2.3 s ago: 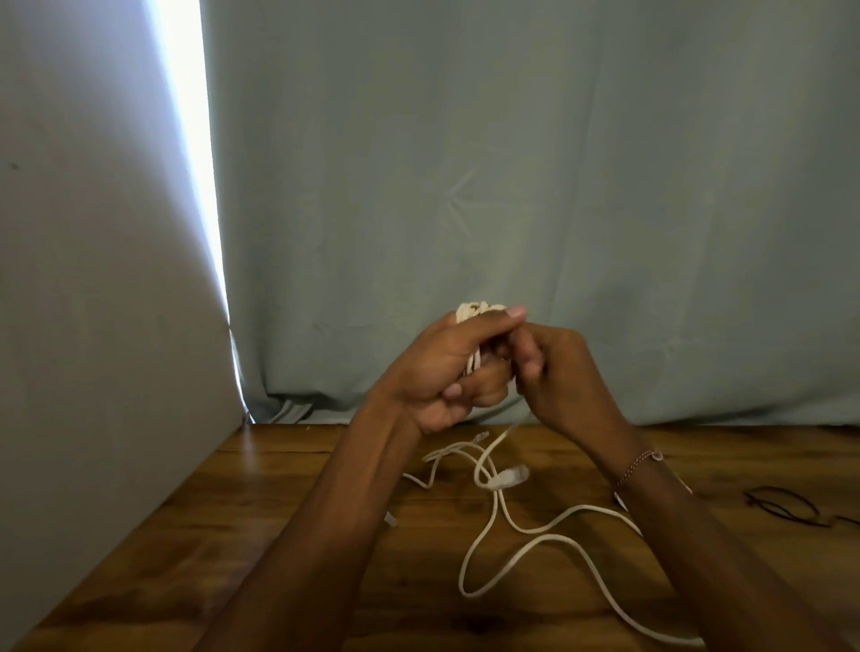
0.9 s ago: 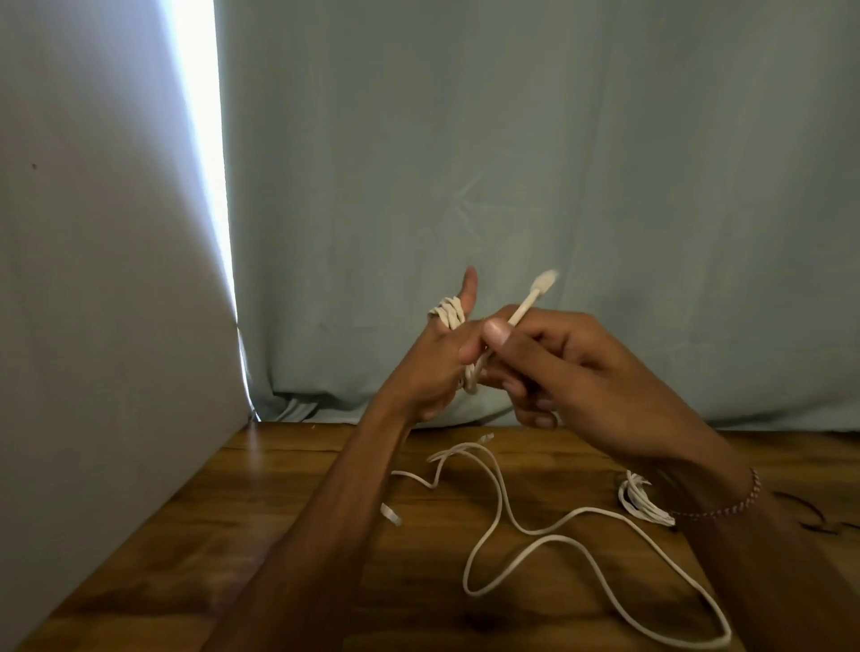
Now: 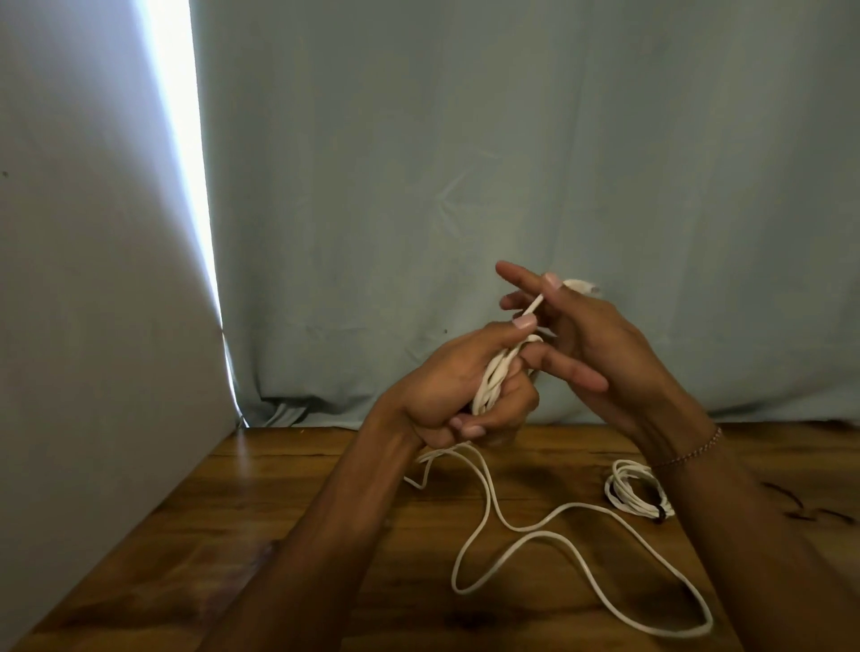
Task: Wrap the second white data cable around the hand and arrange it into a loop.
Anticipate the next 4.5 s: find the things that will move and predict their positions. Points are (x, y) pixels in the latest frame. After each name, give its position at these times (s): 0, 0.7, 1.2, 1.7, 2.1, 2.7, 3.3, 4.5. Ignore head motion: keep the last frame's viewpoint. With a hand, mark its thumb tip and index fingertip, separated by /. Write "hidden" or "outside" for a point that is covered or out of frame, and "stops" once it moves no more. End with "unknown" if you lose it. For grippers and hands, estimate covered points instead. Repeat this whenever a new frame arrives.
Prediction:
white data cable coil: (500, 372) (477, 374) (477, 362) (494, 374) (490, 398) (458, 409) (449, 423) (454, 433)
left hand: (541, 320)/(586, 403) (519, 334)/(517, 409) (512, 317)/(509, 386) (505, 314)/(513, 354) (483, 346)/(510, 379) (461, 370)/(472, 386) (451, 389)/(464, 399) (447, 380)/(460, 416)
right hand: (548, 275)/(498, 273) (512, 310)/(466, 287) (509, 301)/(503, 335) (515, 306)/(525, 353) (500, 333)/(512, 357) (467, 353)/(479, 370) (459, 364)/(467, 391) (459, 431)/(452, 421)

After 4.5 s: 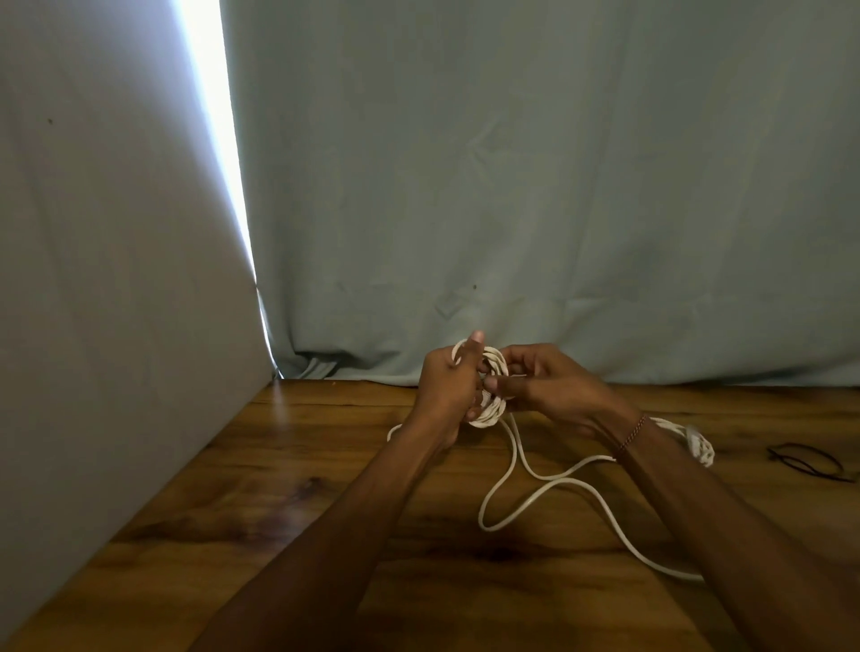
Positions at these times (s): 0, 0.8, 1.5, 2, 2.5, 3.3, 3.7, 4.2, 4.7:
white data cable coil: (482, 384) (471, 369) (477, 364) (489, 374) (484, 373) (486, 382) (491, 374) (499, 356) (494, 360)
left hand: (477, 333)/(489, 369) (469, 316)/(461, 346) (478, 312)/(477, 341) (475, 308)/(481, 331) (474, 314)/(472, 334) (471, 311)/(473, 332) (486, 310)/(504, 348) (509, 327)/(520, 343) (491, 308)/(489, 339)
right hand: (488, 382)/(481, 373) (483, 352)/(486, 334) (490, 344)/(499, 324) (482, 344)/(471, 339) (478, 340)/(479, 353) (482, 349)/(473, 352) (481, 328)/(481, 343) (515, 283)/(492, 333) (498, 310)/(498, 337)

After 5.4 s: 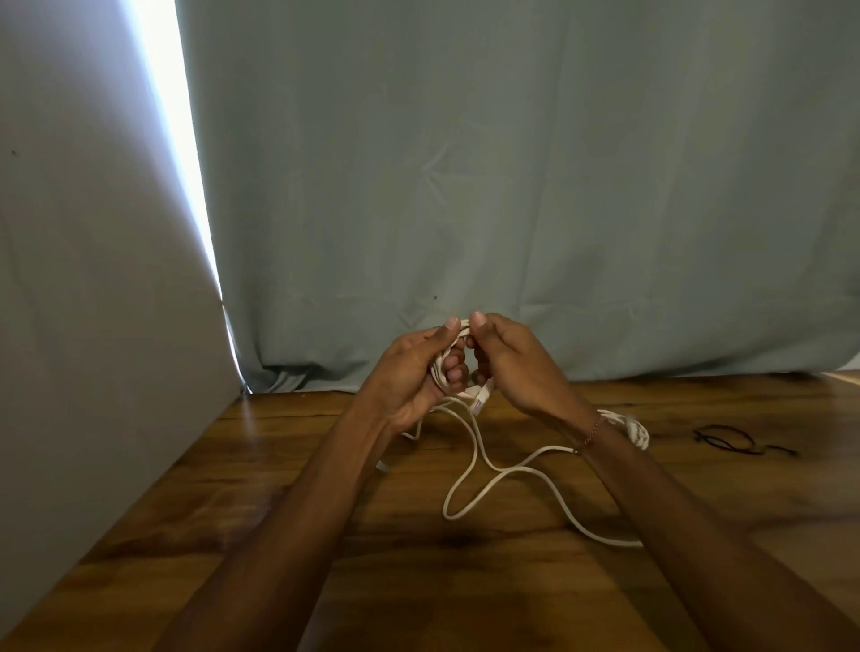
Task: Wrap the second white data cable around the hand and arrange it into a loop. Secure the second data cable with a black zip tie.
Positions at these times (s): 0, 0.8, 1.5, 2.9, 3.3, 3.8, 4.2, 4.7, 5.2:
white data cable coil: (460, 366) (611, 386) (700, 418) (614, 399) (603, 397) (536, 377) (460, 338) (436, 324) (431, 321)
black zip tie: (727, 444) (736, 443) (743, 443) (740, 425) (733, 420) (590, 369) (479, 297) (448, 319) (447, 311)
left hand: (460, 322)/(474, 343) (588, 340)/(590, 371) (681, 373)/(685, 405) (599, 358)/(603, 386) (585, 355)/(590, 382) (519, 337)/(522, 366) (438, 299)/(455, 321) (410, 291)/(429, 311) (402, 289)/(418, 316)
right hand: (475, 311)/(464, 346) (694, 337)/(669, 351) (755, 451)/(754, 450) (748, 421)/(753, 440) (717, 387)/(708, 383) (598, 351)/(592, 325) (484, 309)/(479, 279) (466, 320)/(470, 310) (465, 306)/(472, 301)

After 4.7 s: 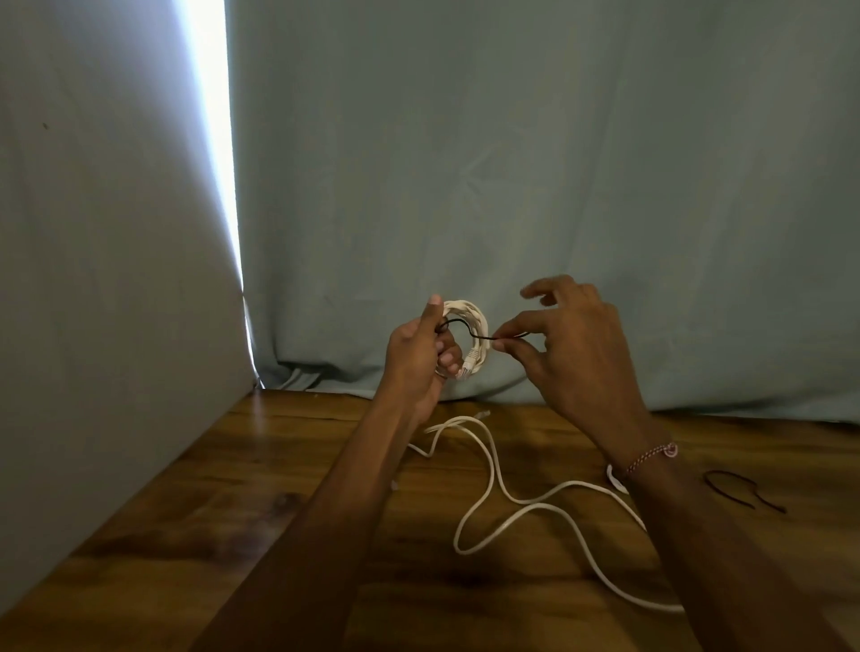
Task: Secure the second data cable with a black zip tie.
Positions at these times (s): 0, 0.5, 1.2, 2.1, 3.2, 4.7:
white data cable coil: (462, 337) (457, 334) (496, 345) (478, 373) (512, 372) (528, 374)
black zip tie: (477, 335) (478, 327) (494, 346) (476, 341) (524, 331) (538, 337)
left hand: (438, 300)/(456, 323) (430, 297)/(444, 328) (480, 300)/(496, 332) (466, 327)/(487, 337) (500, 309)/(517, 313) (529, 315)/(548, 325)
right hand: (497, 338)/(501, 327) (498, 323)/(505, 318) (505, 328)/(524, 347) (488, 339)/(494, 336) (523, 299)/(518, 304) (549, 288)/(538, 307)

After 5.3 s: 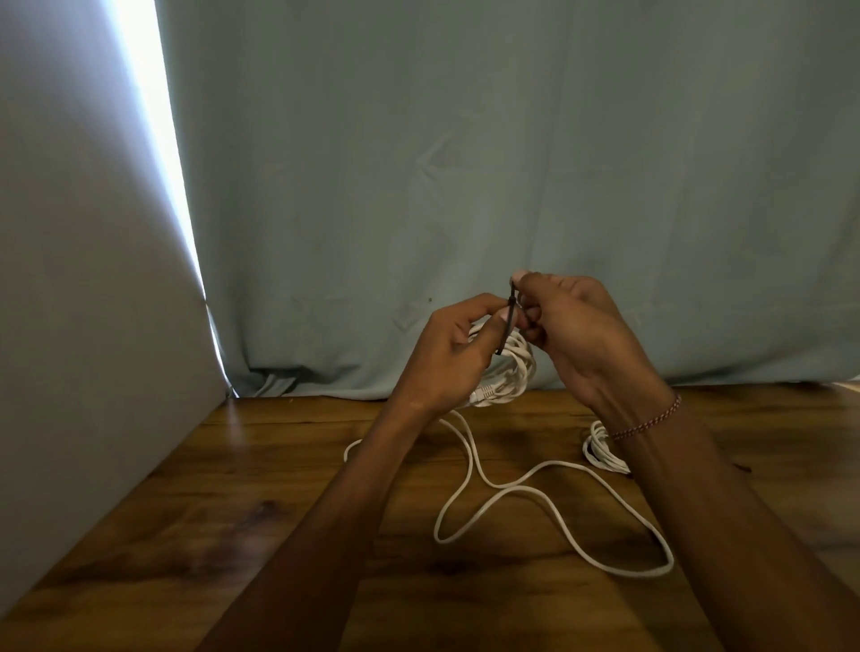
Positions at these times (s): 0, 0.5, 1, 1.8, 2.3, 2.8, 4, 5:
white data cable coil: (503, 364) (498, 370) (498, 368) (499, 370) (507, 373) (514, 372) (517, 377) (509, 375)
black zip tie: (508, 323) (504, 312) (505, 312) (504, 316) (517, 319) (522, 319) (528, 317) (515, 324)
left hand: (499, 307)/(521, 317) (494, 308)/(514, 326) (483, 308)/(492, 343) (485, 304)/(491, 343) (491, 312)/(491, 344) (509, 320)/(516, 320) (521, 328)/(523, 322) (501, 326)/(514, 323)
right hand: (514, 273)/(508, 300) (518, 266)/(502, 282) (509, 272)/(521, 288) (500, 299)/(500, 299) (528, 279)/(536, 290) (526, 277)/(536, 289) (519, 270)/(526, 275) (517, 294)/(524, 304)

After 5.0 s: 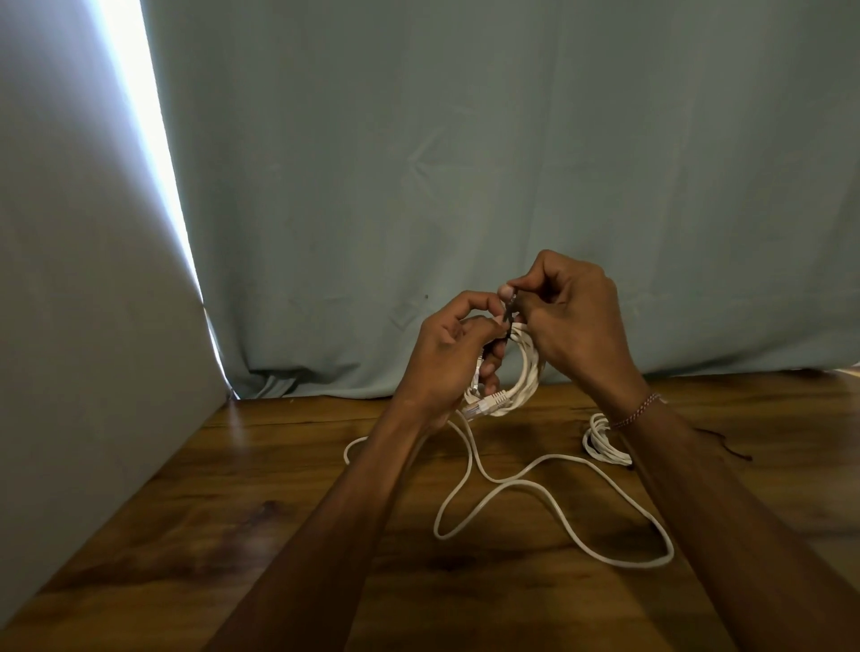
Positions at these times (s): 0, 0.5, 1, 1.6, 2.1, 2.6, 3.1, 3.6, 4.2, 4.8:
white data cable coil: (504, 370) (484, 349) (462, 329) (461, 329) (454, 331) (486, 341) (487, 342) (486, 345) (488, 341) (482, 347)
black zip tie: (509, 319) (486, 298) (459, 295) (463, 302) (463, 317) (491, 298) (491, 298) (493, 293) (491, 289) (485, 289)
left hand: (495, 321)/(508, 318) (474, 305)/(474, 303) (442, 289)/(445, 288) (453, 293)/(457, 291) (447, 294)/(450, 294) (486, 302)/(486, 297) (489, 304)/(487, 296) (489, 304)/(483, 298) (486, 301)/(491, 304) (474, 305)/(490, 316)
right hand: (511, 289)/(517, 299) (502, 278)/(501, 271) (470, 314)/(466, 304) (472, 315)/(469, 303) (468, 371)/(464, 320) (489, 316)/(493, 285) (480, 313)/(495, 283) (503, 283)/(497, 271) (501, 272)/(502, 257) (495, 271)/(488, 258)

